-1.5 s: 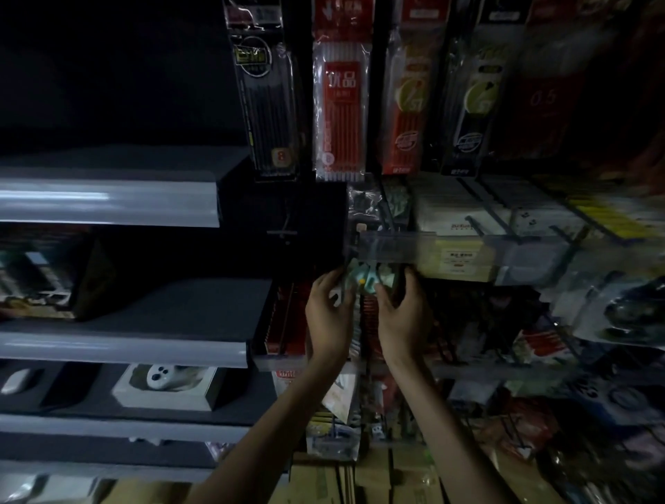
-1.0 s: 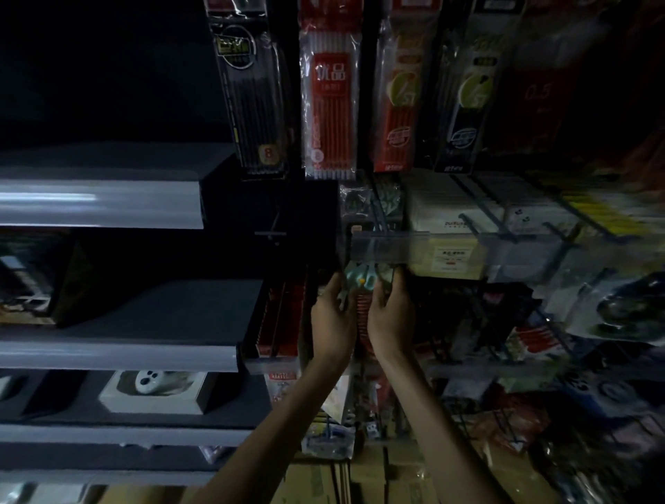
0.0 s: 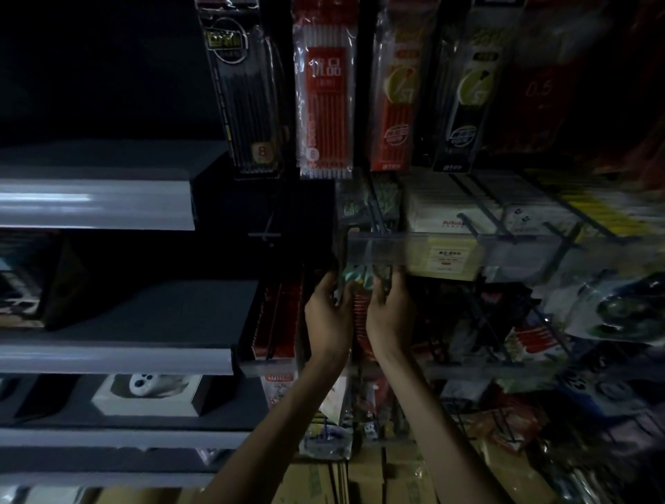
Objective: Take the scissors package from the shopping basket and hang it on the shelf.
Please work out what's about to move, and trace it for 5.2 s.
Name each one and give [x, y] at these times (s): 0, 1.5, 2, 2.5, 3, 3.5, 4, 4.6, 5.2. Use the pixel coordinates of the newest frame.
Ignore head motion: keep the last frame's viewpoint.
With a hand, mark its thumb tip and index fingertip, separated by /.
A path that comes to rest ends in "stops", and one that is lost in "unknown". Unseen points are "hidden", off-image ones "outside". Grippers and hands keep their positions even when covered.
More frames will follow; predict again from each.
left hand: [350, 281]/[352, 276] [349, 310]/[343, 274] [345, 311]/[336, 283] [265, 422]/[262, 385] outside outside unknown
right hand: [380, 277]/[391, 258] [373, 292]/[394, 263] [381, 307]/[401, 277] [340, 391]/[341, 354] outside outside unknown

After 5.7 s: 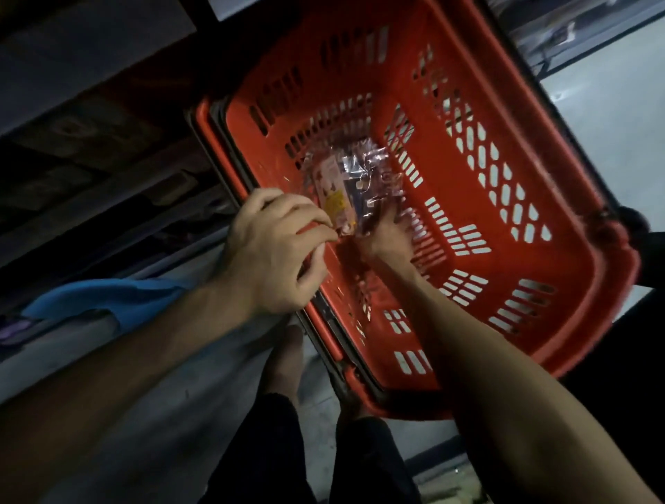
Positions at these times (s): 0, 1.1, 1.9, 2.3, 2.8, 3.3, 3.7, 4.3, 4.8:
pink scissors package: hidden [356, 181] [356, 181] [370, 180] [483, 168] hidden hidden hidden hidden
purple scissors package: hidden hidden [392, 227] [397, 245] [455, 272] hidden hidden hidden outside
left hand: [320, 244]/[330, 237] [324, 240]/[330, 239] [325, 242]/[330, 238] [326, 244]/[325, 244] [430, 214]/[417, 204] unknown
right hand: [358, 228]/[393, 203] [364, 177]/[376, 168] [385, 242]/[426, 228] [397, 237]/[417, 226] [473, 213]/[492, 211] unknown

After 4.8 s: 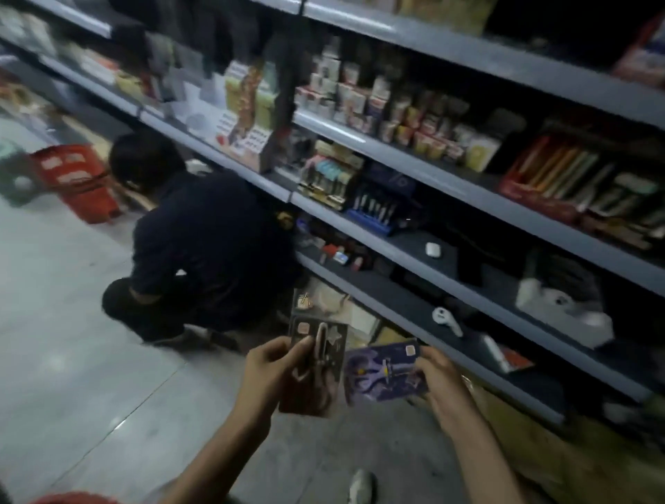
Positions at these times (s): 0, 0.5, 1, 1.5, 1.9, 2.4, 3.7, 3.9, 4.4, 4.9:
pink scissors package: [315, 358] outside outside outside outside outside outside outside outside outside
purple scissors package: [384, 372] [643, 462] outside outside outside outside outside outside outside outside
left hand: [308, 341]/[311, 363] [574, 366]/[570, 387] outside outside outside outside outside outside outside outside
right hand: [413, 367]/[403, 357] outside/[650, 442] outside outside outside outside outside outside outside outside

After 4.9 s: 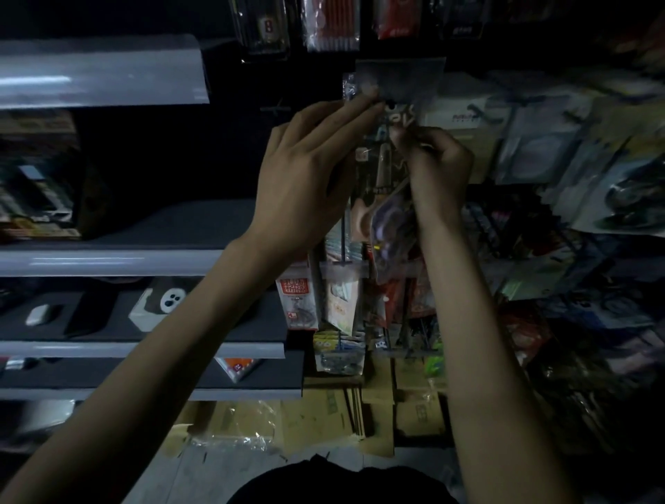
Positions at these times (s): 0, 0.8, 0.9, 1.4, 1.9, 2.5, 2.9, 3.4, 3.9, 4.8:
pink scissors package: [378, 177] [392, 173] [393, 168] [384, 173] [377, 165] [378, 156] stops
purple scissors package: [395, 227] [409, 246] [412, 250] [413, 297] [400, 277] [394, 261] [399, 272] [409, 304] [385, 307] [384, 295]
clear plastic price tag holder: [399, 81] [389, 124] stops
left hand: [347, 150]/[372, 101] [349, 203]/[355, 177] [361, 198]/[354, 171] [356, 216]/[355, 211] [356, 200]/[348, 194] [353, 191]/[346, 184] [358, 191]/[345, 182] [389, 259]/[392, 252] [371, 335]/[380, 305] [360, 327]/[362, 309]
right hand: [394, 134]/[397, 135] [401, 137]/[399, 166] [403, 140]/[408, 182] [392, 202]/[397, 210] [386, 187]/[398, 197] [384, 172]/[398, 184] [399, 181]/[413, 192] [443, 222]/[434, 240] [417, 234]/[406, 241] [401, 249]/[395, 250]

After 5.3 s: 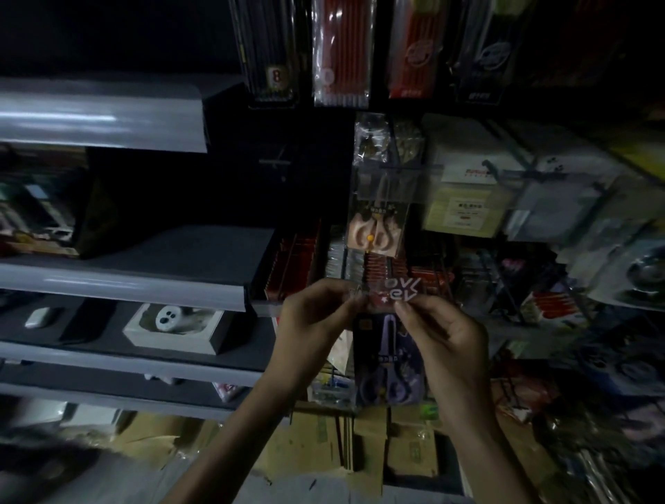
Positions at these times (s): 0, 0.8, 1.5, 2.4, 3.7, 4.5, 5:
purple scissors package: [390, 353] [440, 344] [402, 312] [391, 250] [387, 238] [383, 234] [379, 238]
clear plastic price tag holder: [389, 185] [401, 182] [395, 148] [409, 144] [411, 144] [395, 185] [395, 185]
left hand: [357, 300]/[361, 299] [372, 215]/[381, 203] [347, 211]/[377, 162] [341, 211]/[373, 160] [346, 222]/[378, 167] [346, 250]/[344, 236] [346, 247]/[343, 247]
right hand: [403, 306]/[398, 304] [459, 300]/[456, 298] [416, 251]/[415, 255] [407, 187]/[405, 201] [401, 191]/[398, 199] [409, 242]/[413, 238] [401, 255]/[406, 252]

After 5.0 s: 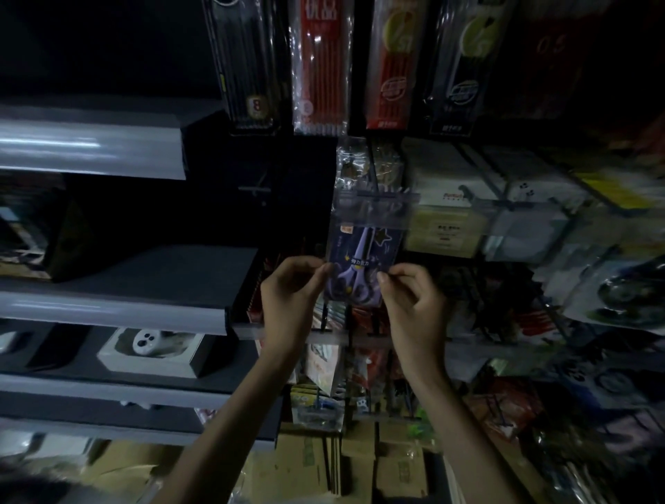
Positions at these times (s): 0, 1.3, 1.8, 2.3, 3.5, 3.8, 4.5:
purple scissors package: [362, 260] [364, 235] [366, 238] [368, 239] hidden hidden hidden
left hand: [329, 269]/[326, 269] [342, 254]/[338, 235] [343, 251]/[338, 240] [352, 255]/[338, 244] outside unknown
right hand: [383, 277]/[388, 274] [371, 248]/[390, 232] [373, 252]/[389, 238] [382, 270]/[407, 250] outside outside unknown

